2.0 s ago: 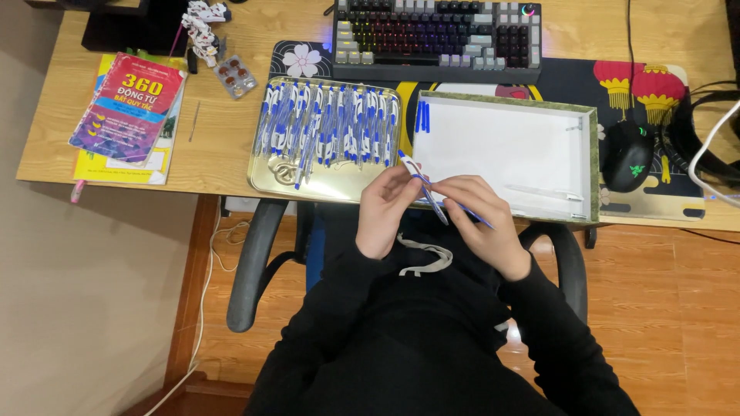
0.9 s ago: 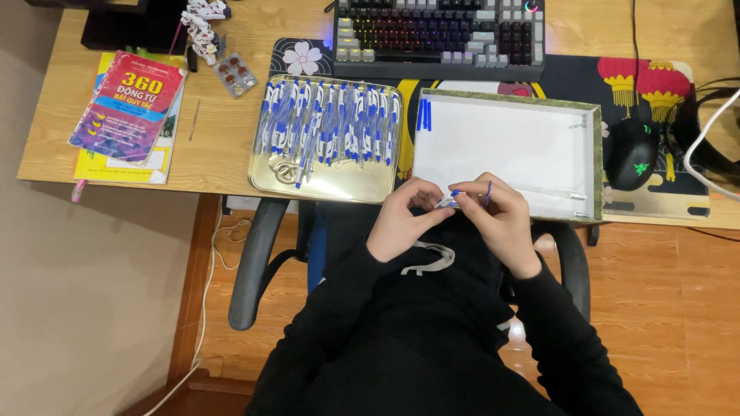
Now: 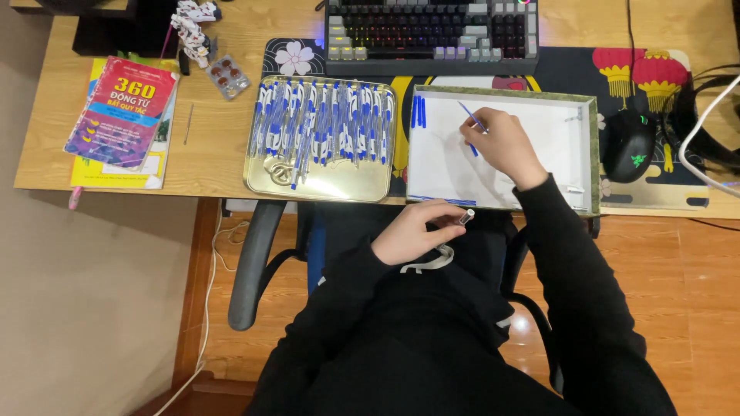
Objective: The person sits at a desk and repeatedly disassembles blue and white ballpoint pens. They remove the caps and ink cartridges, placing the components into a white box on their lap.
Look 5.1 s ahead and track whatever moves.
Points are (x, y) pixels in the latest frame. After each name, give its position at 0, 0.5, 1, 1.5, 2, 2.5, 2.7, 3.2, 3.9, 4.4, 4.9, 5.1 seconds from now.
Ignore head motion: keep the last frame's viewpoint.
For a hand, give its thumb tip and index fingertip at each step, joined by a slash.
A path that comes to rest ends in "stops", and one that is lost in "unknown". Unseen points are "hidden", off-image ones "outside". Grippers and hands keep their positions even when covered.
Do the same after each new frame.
thin blue ink refill: (472, 117) (459, 120) (477, 126) (511, 103) (563, 117) (527, 171) (533, 172) (555, 143) (543, 161) (537, 154) (564, 88) (614, 83)
clear and white ballpoint pen: (465, 217) (435, 204) (411, 150) (472, 113) (546, 131) (540, 201) (544, 203) (546, 174) (545, 169) (542, 188) stops
blue pen clicker: (473, 149) (440, 119) stops
thin blue ink refill: hidden hidden hidden (444, 164) (421, 136) (424, 136) (423, 134) (419, 134) (420, 133) (442, 143) (458, 154) (440, 142)
left hand: (462, 229)/(467, 213) (433, 198)/(434, 168) (374, 157)/(378, 147) (428, 188)/(440, 184) (410, 175)/(424, 176) (410, 176)/(426, 179) (409, 175)/(425, 178) (405, 174)/(423, 179) (406, 174)/(424, 179) (424, 184)/(439, 191) (432, 189)/(446, 196) (420, 180)/(434, 186)
right hand: (461, 129)/(467, 126) (446, 125)/(441, 127) (451, 146)/(444, 136) (467, 120)/(470, 115) (541, 136)/(544, 131) (529, 191)/(531, 191) (531, 188)/(534, 189) (552, 152)/(541, 153) (549, 177)/(549, 168) (517, 163)/(514, 161) (530, 100)/(519, 110) (585, 95)/(586, 90)

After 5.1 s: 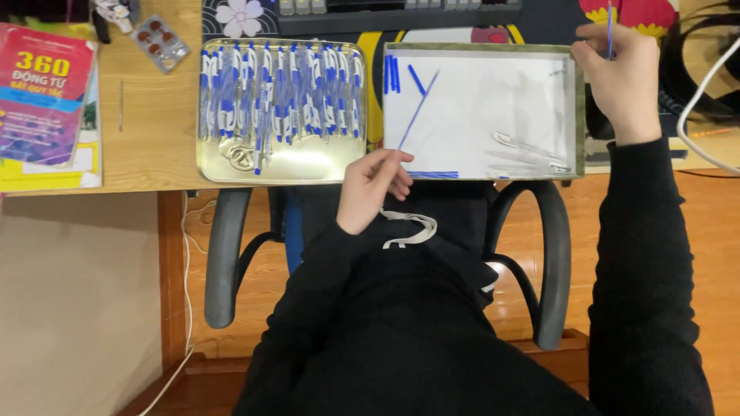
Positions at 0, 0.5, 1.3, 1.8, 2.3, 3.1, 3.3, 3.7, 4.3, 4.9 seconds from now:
thin blue ink refill: (609, 29) (579, 47) (457, 115) (420, 156) (457, 126) (600, 95) (595, 110) (597, 110) (603, 111) (624, 200)
thin blue ink refill: (419, 110) (416, 110) (439, 124) (411, 168) (421, 164) stops
clear and white ballpoint pen: hidden hidden hidden hidden hidden hidden hidden (249, 96) (248, 98) (369, 138)
left hand: (398, 157)/(414, 162) (399, 156)/(412, 161) (433, 185)/(446, 193) (434, 199)/(440, 199) (433, 194)/(442, 196) (263, 118)/(247, 101) (271, 120)/(254, 107) (260, 121)/(248, 111) (259, 123)/(246, 106) (369, 153)/(367, 131)
right hand: (576, 44)/(577, 37) (567, 64)/(573, 68) (433, 125)/(426, 125) (421, 178)/(424, 166) (455, 135)/(446, 133) (598, 96)/(630, 69) (601, 101)/(630, 73) (603, 100)/(629, 73) (617, 91)/(646, 70) (643, 172)/(582, 170)

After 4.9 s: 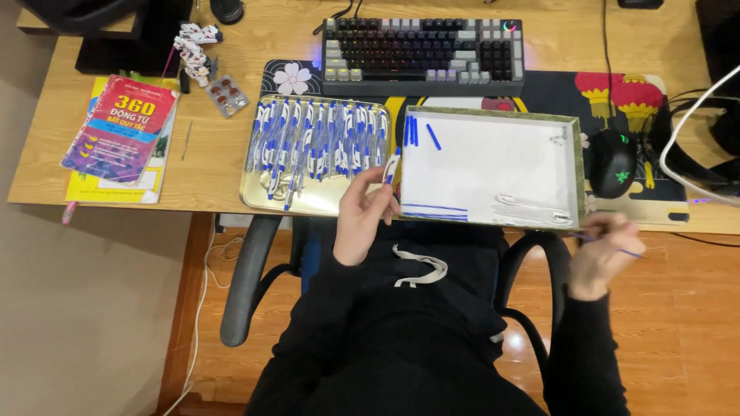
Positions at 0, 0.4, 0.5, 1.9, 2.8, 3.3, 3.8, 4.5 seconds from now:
thin blue ink refill: (619, 248) (505, 242) (475, 254) (483, 220) (491, 214) (552, 219) (456, 137) (418, 129)
clear and white ballpoint pen: (390, 176) (424, 198) (425, 199) (424, 214) (441, 219) (455, 224) stops
blue pen clicker: (398, 151) (443, 181) (446, 180) (415, 210) (451, 211) (492, 208) (460, 136) (421, 129)
left hand: (388, 188)/(388, 171) (419, 202)/(423, 191) (424, 207)/(426, 188) (436, 224)/(429, 213) (445, 231)/(441, 216) (450, 235)/(455, 225) stops
right hand: (632, 223)/(579, 221) (473, 205)/(452, 212) (439, 222)/(426, 222) (454, 216)/(437, 213) (451, 214)/(451, 207) (504, 199)/(500, 193) (464, 152)/(464, 135) (415, 147)/(424, 133)

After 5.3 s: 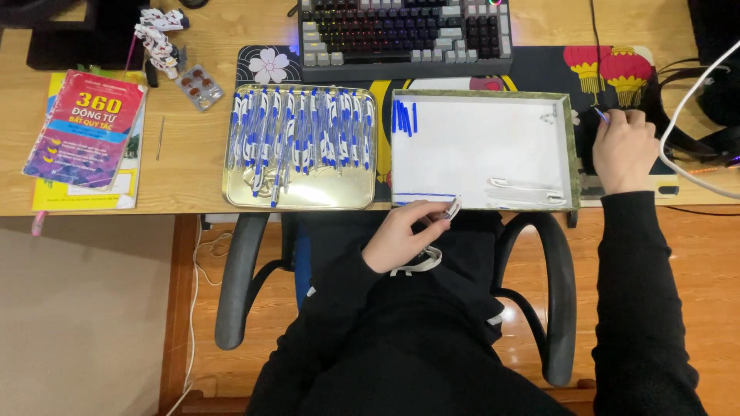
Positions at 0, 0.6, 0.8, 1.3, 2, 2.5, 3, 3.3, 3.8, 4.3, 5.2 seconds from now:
thin blue ink refill: (600, 113) (507, 160) (468, 195) (529, 160) (668, 108) (538, 154) (527, 152) (522, 149) (522, 149) (522, 160) (527, 172)
clear and white ballpoint pen: (452, 210) (436, 219) (429, 205) (459, 172) (610, 96) (530, 160) (518, 161) (518, 156) (518, 155) (519, 166) (515, 186)
thin blue ink refill: hidden hidden hidden hidden (444, 161) (430, 150) (426, 148) stops
left hand: (446, 225)/(452, 207) (433, 214)/(429, 176) (412, 194)/(409, 173) (412, 191)/(421, 182) (419, 194)/(428, 190) (412, 189)/(421, 183) (408, 191)/(416, 184) stops
right hand: (606, 117)/(613, 119) (501, 156)/(489, 149) (457, 201)/(449, 186) (484, 174)/(483, 162) (589, 94)/(581, 95) (533, 165)/(533, 154) (527, 165)/(530, 159) (527, 159)/(529, 153) (524, 156)/(530, 156) (525, 167)/(526, 160) (516, 181)/(524, 181)

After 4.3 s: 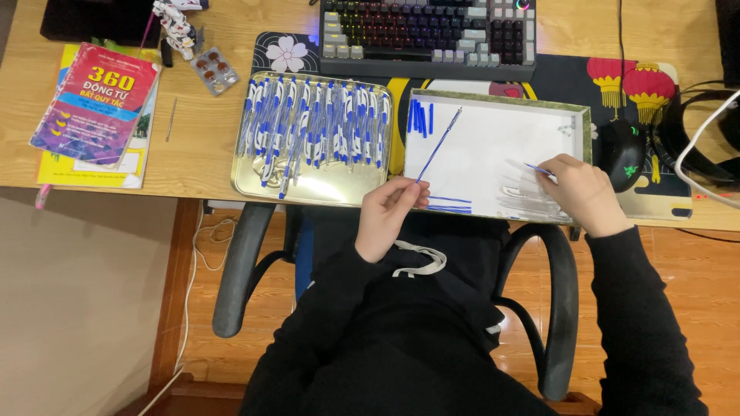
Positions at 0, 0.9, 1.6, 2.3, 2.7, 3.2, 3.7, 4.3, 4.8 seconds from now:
thin blue ink refill: (538, 169) (543, 182) (618, 118) (545, 140) (479, 160) (463, 169) (438, 187) (436, 188) (431, 185)
clear and white ballpoint pen: (534, 174) (529, 195) (547, 193) stops
thin blue ink refill: (439, 143) (443, 146) (468, 167) (480, 159) (423, 173) (438, 166) (430, 193) (424, 206) (423, 206)
left hand: (418, 188)/(426, 185) (419, 190)/(428, 186) (428, 197)/(434, 193) (434, 193)/(439, 187) (443, 205)/(442, 207) (444, 210)/(438, 220) (441, 220)/(438, 227) stops
right hand: (540, 177)/(541, 170) (530, 190)/(539, 191) (563, 114)/(556, 117) (530, 146)/(519, 146) (455, 164)/(443, 169) (448, 179)/(446, 165) (440, 200)/(441, 193) (431, 209)/(432, 201) (428, 209)/(429, 201)

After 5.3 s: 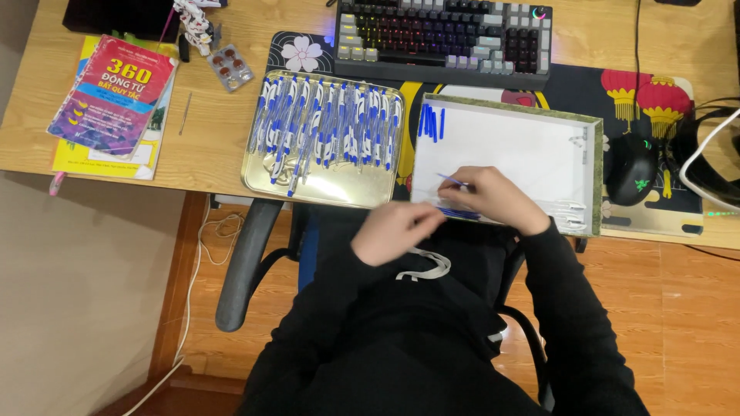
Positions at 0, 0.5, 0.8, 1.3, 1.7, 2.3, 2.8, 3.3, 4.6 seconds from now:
thin blue ink refill: (453, 180) (502, 168) (510, 167) (529, 203) (515, 189) (479, 240) (484, 228) (514, 202) (596, 225)
clear and white ballpoint pen: (298, 159) (313, 148) (323, 141) (452, 214) (430, 182) (429, 193) (426, 199) (437, 221) (456, 217)
blue pen clicker: hidden hidden hidden hidden (383, 173) (411, 178) (407, 183) (430, 192) (523, 201)
left hand: (432, 209)/(436, 211) (310, 147)/(305, 139) (329, 142)/(324, 133) (453, 221)/(458, 198) (402, 178)/(407, 168) (426, 190)/(430, 181) (428, 197)/(428, 184) (444, 211)/(445, 198) (459, 226)/(466, 210)
right hand: (441, 197)/(441, 192) (488, 178)/(482, 175) (496, 173)/(483, 173) (484, 197)/(481, 195) (481, 189)/(476, 187) (447, 220)/(439, 211) (453, 211)/(443, 205) (483, 200)/(459, 185) (534, 196)/(531, 189)

